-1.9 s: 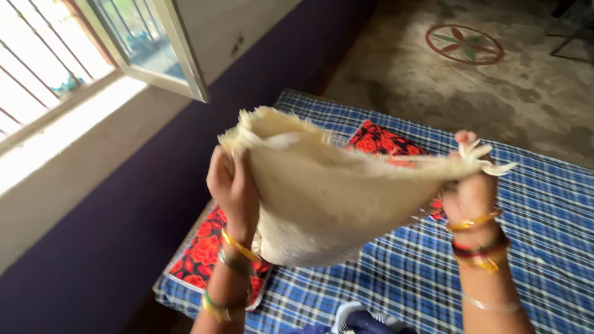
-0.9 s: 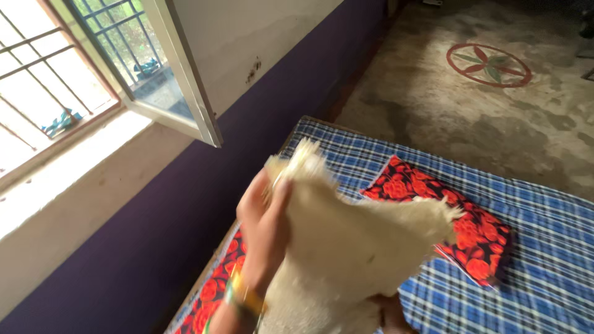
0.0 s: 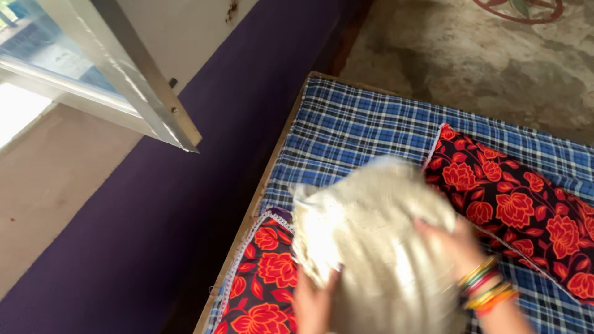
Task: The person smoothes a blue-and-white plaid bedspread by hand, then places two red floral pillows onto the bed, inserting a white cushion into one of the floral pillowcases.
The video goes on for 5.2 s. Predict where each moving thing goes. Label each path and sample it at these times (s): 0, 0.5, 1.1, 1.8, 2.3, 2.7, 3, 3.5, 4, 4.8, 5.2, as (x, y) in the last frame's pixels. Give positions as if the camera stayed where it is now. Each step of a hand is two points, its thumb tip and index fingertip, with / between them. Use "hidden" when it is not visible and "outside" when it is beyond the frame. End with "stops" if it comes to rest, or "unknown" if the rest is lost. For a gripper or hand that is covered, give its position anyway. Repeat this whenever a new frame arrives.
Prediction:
cream fringed cushion: (376, 255) (354, 185) (375, 184) (349, 138) (335, 139) (331, 153) (329, 156) (326, 179) stops
large red floral pillow: (265, 302) (265, 302) (265, 302) (265, 302) (265, 302) (265, 302) (265, 302) outside outside (274, 331) (271, 328)
left hand: (337, 270)/(307, 253) (372, 288)/(366, 278) (341, 182)/(313, 179) (308, 165)/(283, 163) (249, 197)/(248, 194) (287, 231)/(260, 213) (278, 232)/(280, 217) (250, 243)/(241, 241) (250, 240)/(243, 237) (258, 237)/(264, 221) (267, 223)/(263, 215)
right hand: (419, 225)/(422, 209) (330, 187)/(333, 168) (395, 181)/(407, 170) (360, 187)/(399, 177) (359, 235)/(369, 225) (368, 252)/(366, 259) (350, 257)/(351, 264) (346, 261)/(346, 259) (349, 275)/(371, 268) (359, 274)/(362, 264) (366, 250)/(367, 247)

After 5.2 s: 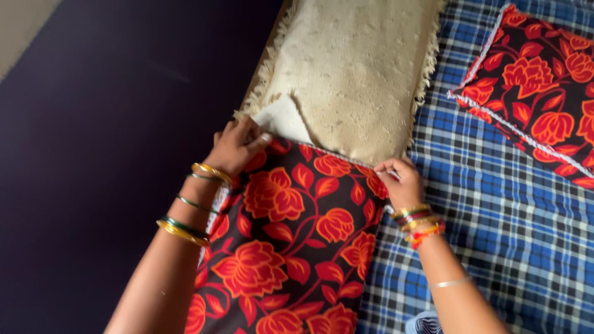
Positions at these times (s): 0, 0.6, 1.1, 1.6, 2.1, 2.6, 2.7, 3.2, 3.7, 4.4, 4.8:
cream fringed cushion: (351, 60) (356, 71) (369, 62) (348, 97) (360, 89) stops
small red floral pillow: (546, 100) (546, 100) (546, 100) (546, 100) (546, 100) (546, 100) (546, 100) (546, 100) (568, 129) (522, 191) (536, 194)
large red floral pillow: (274, 255) (287, 261) stops
left hand: (265, 141)/(260, 132) (290, 129)/(293, 116) outside (229, 177)/(237, 171) (313, 189)/(292, 148) (399, 209)/(382, 171) (420, 217)/(404, 180) (461, 260)/(430, 229) (458, 265)/(434, 236) (538, 320)/(517, 290) (523, 302)/(521, 299)
right hand: (381, 172)/(383, 170) (392, 175)/(404, 170) (433, 127)/(429, 131) (394, 185)/(402, 176) (339, 221)/(354, 187) (405, 216)/(431, 189) (425, 221)/(451, 195) (556, 240)/(591, 219) (582, 204)/(592, 199) (577, 313)/(566, 299) (593, 297)/(562, 277)

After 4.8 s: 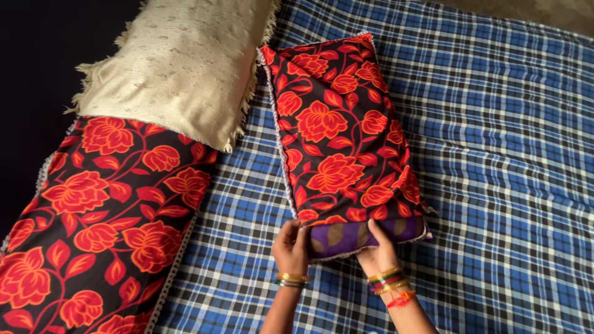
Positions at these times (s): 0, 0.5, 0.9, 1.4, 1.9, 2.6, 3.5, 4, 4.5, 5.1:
small red floral pillow: (342, 144) (331, 153) (323, 148) (312, 148) (318, 180) (324, 185) stops
left hand: (305, 224)/(305, 223) (277, 272)/(276, 270) (268, 269)/(264, 267) (277, 261)/(255, 239) (255, 296)/(256, 283) (320, 230)/(303, 203) (278, 246)/(251, 230) (278, 251)/(251, 233) (277, 245)/(251, 227) (281, 247)/(255, 227)
right hand: (374, 220)/(364, 211) (353, 232)/(349, 227) (335, 233)/(336, 229) (362, 236)/(377, 209) (390, 289)/(385, 276) (326, 232)/(334, 204) (339, 168)/(349, 142) (266, 224)/(256, 190) (340, 103)/(352, 82) (275, 149)/(274, 124)

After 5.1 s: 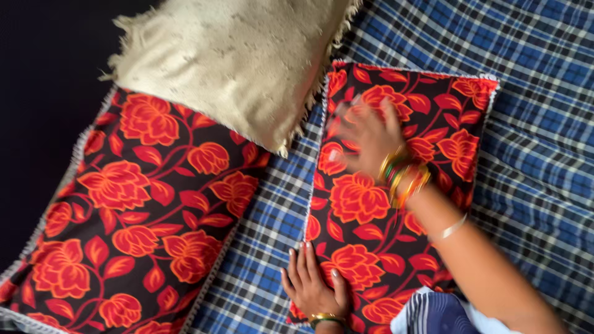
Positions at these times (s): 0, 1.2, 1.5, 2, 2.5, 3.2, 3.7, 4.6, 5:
small red floral pillow: (394, 195) (394, 195) (394, 195) (394, 195) (373, 203) (386, 209) stops
left hand: (335, 269)/(306, 244) (330, 274)/(301, 251) (333, 273)/(304, 248) (334, 272)/(306, 247) (329, 277)/(298, 258) (424, 271)/(445, 243) (362, 116)/(359, 81) (414, 218)/(452, 195) (356, 189)/(377, 158)
right hand: (335, 156)/(335, 124) (429, 110)/(445, 84) (337, 268)/(325, 236) (448, 121)/(468, 103) (415, 268)/(447, 252) (431, 270)/(448, 249) (428, 274)/(445, 256) (432, 272)/(449, 253) (438, 272)/(453, 254)

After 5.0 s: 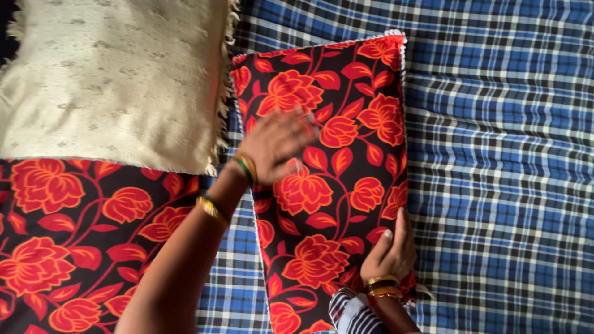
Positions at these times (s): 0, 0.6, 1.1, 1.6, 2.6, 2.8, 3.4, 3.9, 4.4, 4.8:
left hand: (300, 167)/(315, 131) (357, 229)/(376, 186) (319, 86)/(323, 66) (380, 111)/(391, 85) (348, 255)/(332, 226) (300, 252)/(268, 248) (297, 251)/(266, 248) (299, 251)/(267, 245) (300, 248)/(270, 242) (303, 247)/(272, 242)
right hand: (390, 228)/(403, 208) (393, 232)/(406, 211) (390, 228)/(402, 209) (393, 228)/(406, 209) (394, 243)/(406, 216) (380, 254)/(385, 222) (344, 124)/(338, 92) (300, 239)/(287, 230) (340, 32)/(334, 19) (294, 237)/(273, 228)

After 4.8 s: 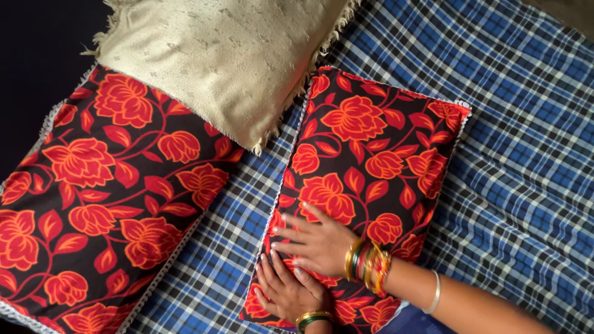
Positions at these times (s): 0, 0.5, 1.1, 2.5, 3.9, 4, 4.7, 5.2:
right hand: (294, 253)/(277, 237) (350, 83)/(349, 67) (350, 206)/(348, 171) (399, 228)/(422, 214) (334, 256)/(342, 217) (362, 226)/(376, 192) (302, 252)/(300, 218) (387, 130)/(411, 107)

